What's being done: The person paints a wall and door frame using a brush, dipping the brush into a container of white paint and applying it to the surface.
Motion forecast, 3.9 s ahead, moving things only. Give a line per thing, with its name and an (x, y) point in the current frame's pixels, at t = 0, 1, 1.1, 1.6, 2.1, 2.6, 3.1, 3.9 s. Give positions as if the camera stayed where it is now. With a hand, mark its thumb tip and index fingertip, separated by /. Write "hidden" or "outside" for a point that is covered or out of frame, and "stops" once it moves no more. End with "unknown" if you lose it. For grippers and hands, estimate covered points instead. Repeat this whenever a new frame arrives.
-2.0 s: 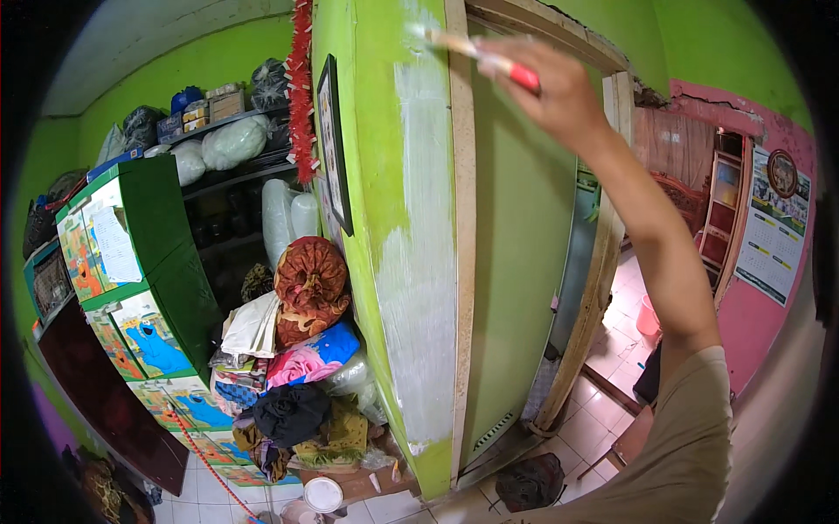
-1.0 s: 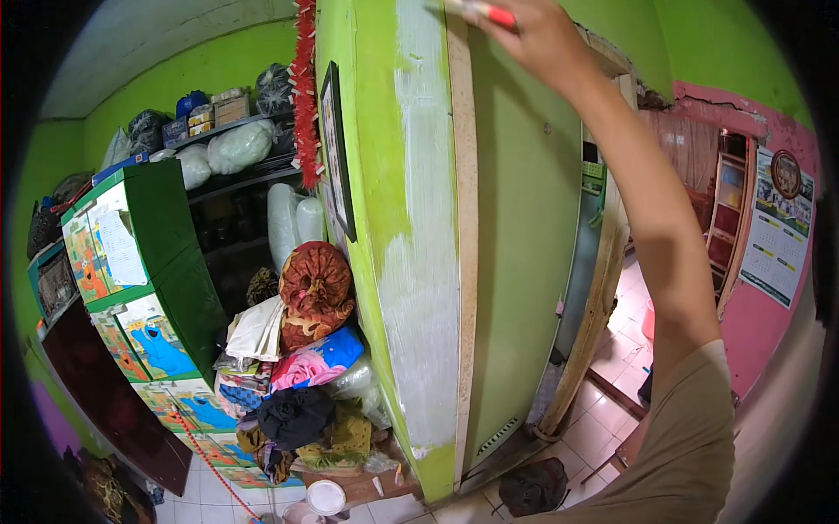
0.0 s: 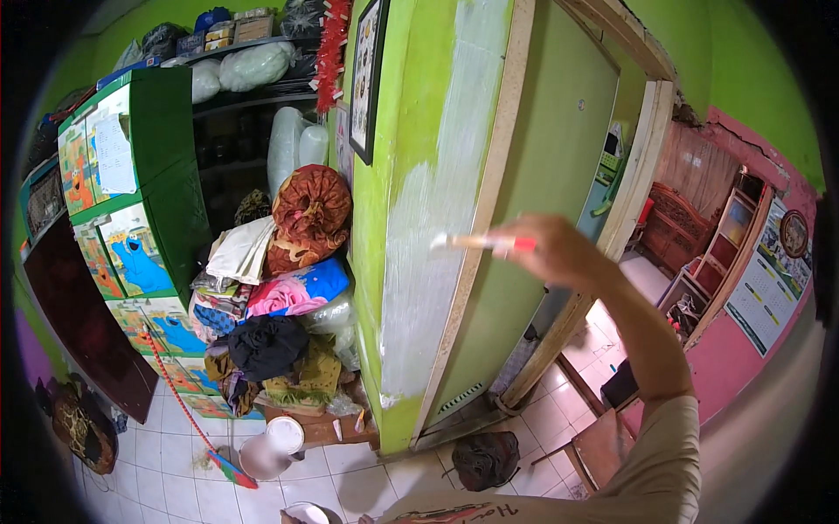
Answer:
paintbrush with red-tipped wooden handle: (480, 242) (437, 357) (454, 318) (442, 355) (355, 433) (315, 439) (319, 443) (345, 423)
small white paint bucket with reddish handle: (305, 515) (320, 513) (322, 503) (323, 466) (313, 456) (308, 471) (315, 475) (317, 453)
left hand: (280, 509)/(296, 513) (295, 493)/(304, 504) (297, 483)/(307, 495) (290, 445)/(306, 458) (258, 412)/(303, 435) (255, 410)/(304, 436) (258, 416)/(304, 451) (246, 415)/(290, 422)
right hand: (506, 256)/(494, 234) (457, 377)/(445, 358) (478, 336)/(467, 314) (461, 372)/(455, 357) (368, 432)/(363, 422) (313, 457)/(301, 442) (312, 478)/(288, 459) (359, 408)/(354, 411)

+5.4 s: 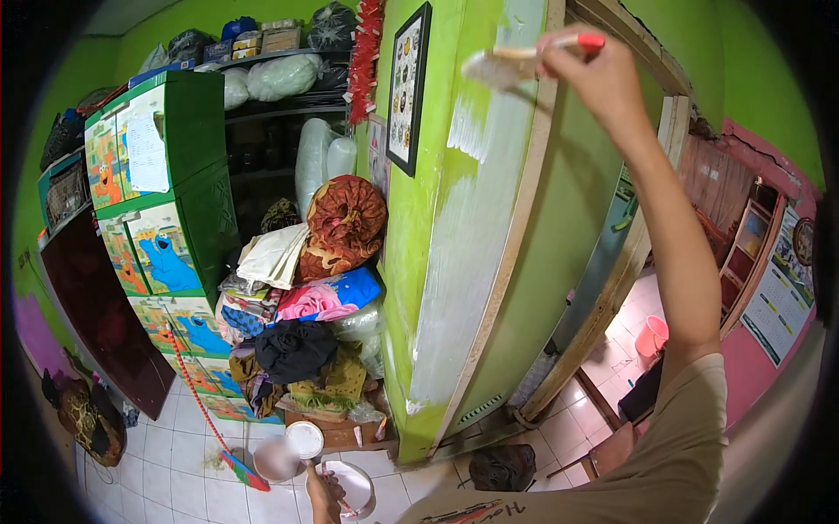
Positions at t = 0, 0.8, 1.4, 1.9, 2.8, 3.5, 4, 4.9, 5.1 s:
paintbrush with red-tipped wooden handle: (524, 59) (488, 260) (512, 105) (471, 263) (469, 266) (454, 285) (529, 27) outside outside
left hand: (305, 461)/(328, 476) (313, 462)/(334, 476) (314, 472)/(335, 485) (316, 472)/(336, 486) (318, 481)/(333, 495) (319, 483)/(333, 495) (315, 483)/(326, 498) stops
right hand: (547, 55)/(541, 52) (497, 286)/(502, 267) (526, 126)/(527, 108) (482, 277)/(481, 262) (479, 282)/(486, 268) (458, 315)/(461, 295) (539, 37)/(543, 33) outside outside

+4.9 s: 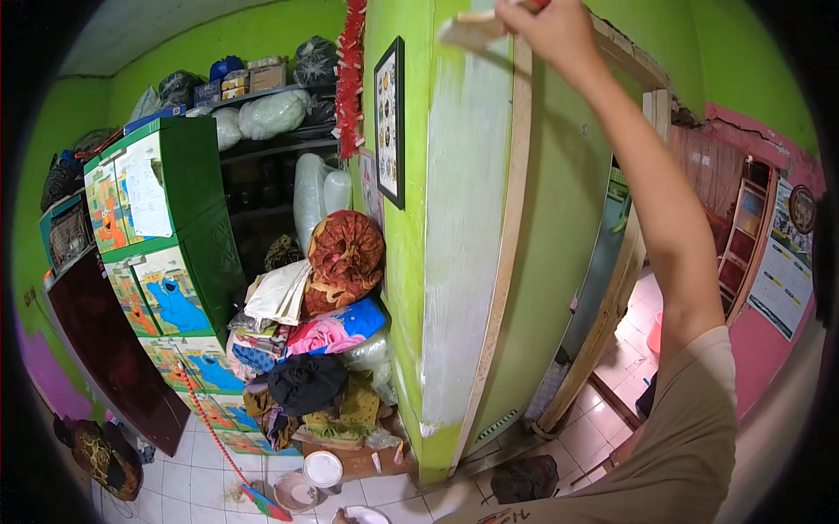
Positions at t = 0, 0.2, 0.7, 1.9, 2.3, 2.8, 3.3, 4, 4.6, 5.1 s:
paintbrush with red-tipped wooden handle: (490, 22) (493, 19) (501, 12) (484, 4) (514, 20) (468, 56) (465, 66) (490, 42) (510, 22) (504, 162)
right hand: (508, 10)/(512, 11) outside (513, 17)/(514, 12) (491, 8)/(498, 3) (525, 26)/(531, 23) (477, 68)/(484, 61) (467, 45)/(477, 52) (504, 48)/(509, 42) (517, 27)/(520, 27) (518, 180)/(520, 170)

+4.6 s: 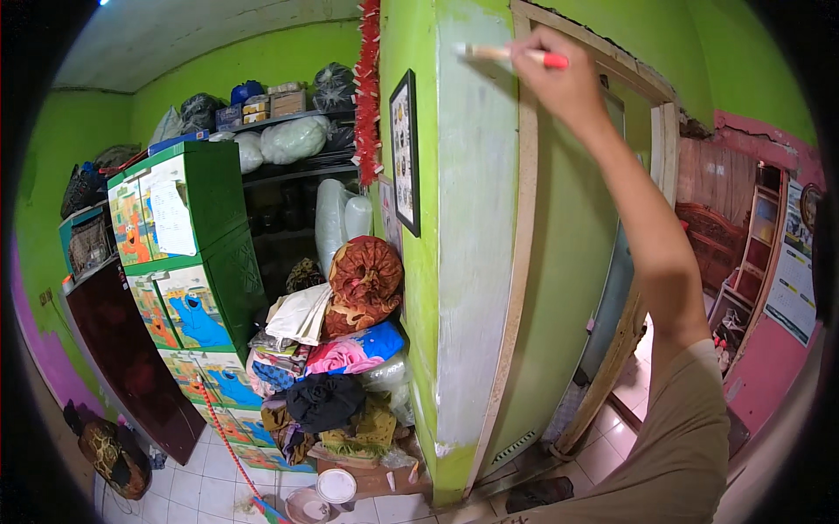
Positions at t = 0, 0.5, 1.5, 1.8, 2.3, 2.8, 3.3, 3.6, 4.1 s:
paintbrush with red-tipped wooden handle: (509, 55) (509, 192) (544, 233) (558, 175) (556, 236) (524, 314) (506, 447) (487, 464) (441, 478)
small white paint bucket with reddish handle: hidden outside outside outside outside outside outside (401, 516) (411, 494)
left hand: outside outside outside/(363, 523) outside/(360, 521) (361, 521)/(366, 518) (354, 521)/outside (367, 506)/(379, 518) (377, 495)/(390, 509) (370, 466)/(403, 486)
right hand: (515, 60)/(518, 59) (523, 209)/(524, 199) (553, 239)/(558, 234) (569, 183)/(574, 180) (563, 249)/(571, 245) (534, 329)/(541, 321) (518, 450)/(519, 445) (500, 463)/(498, 459) (451, 476)/(450, 470)

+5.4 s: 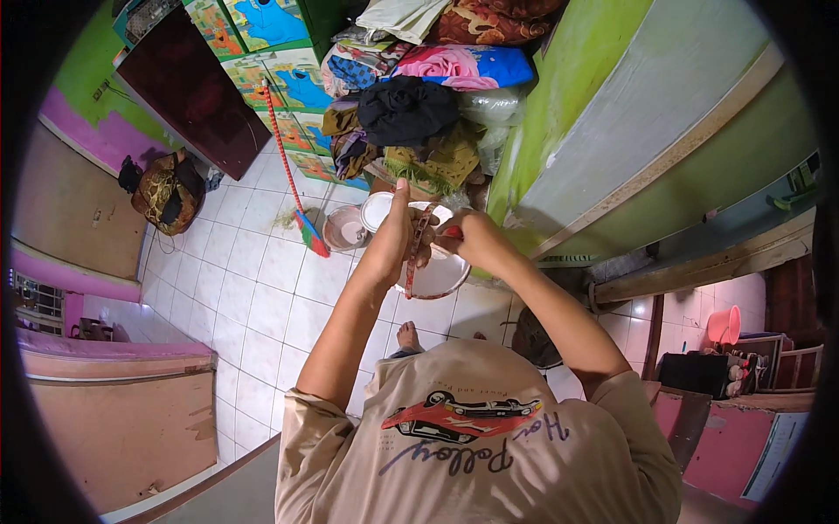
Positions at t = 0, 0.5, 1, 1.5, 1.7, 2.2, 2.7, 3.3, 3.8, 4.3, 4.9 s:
paintbrush with red-tipped wooden handle: (443, 236) (481, 237) (635, 172) hidden hidden hidden hidden hidden hidden hidden hidden
small white paint bucket with reddish handle: (431, 259) (426, 250) (420, 250) (417, 272) (416, 267) hidden hidden hidden hidden hidden hidden
left hand: (401, 182)/(437, 225) (398, 172)/(435, 214) (388, 192)/(415, 224) (383, 223)/(409, 252) (377, 232)/(403, 258) (369, 240)/(391, 259) (370, 236)/(393, 259) (365, 237)/(386, 261) (362, 242)/(381, 264) (362, 244)/(380, 264) (364, 251)/(381, 270)
right hand: (440, 241)/(449, 235) (514, 230)/(507, 233) (687, 196)/(667, 182) unknown

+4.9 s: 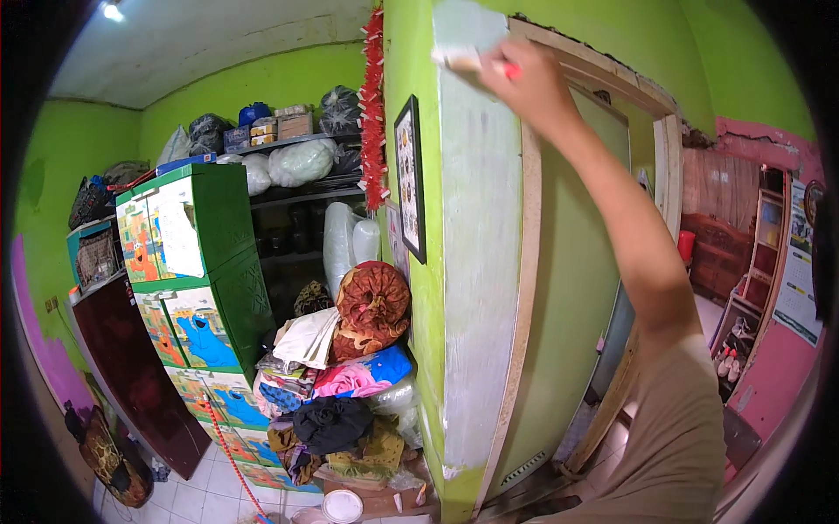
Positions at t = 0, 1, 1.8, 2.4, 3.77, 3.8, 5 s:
paintbrush with red-tipped wooden handle: (475, 64) (539, 67) (555, 121) (542, 46) hidden hidden (553, 136)
right hand: (480, 69)/(498, 66) (555, 67)/(556, 68) (572, 131)/(572, 127) (550, 35)/(554, 38) (553, 33)/(553, 27) (548, 29)/(548, 23) (570, 148)/(571, 142)

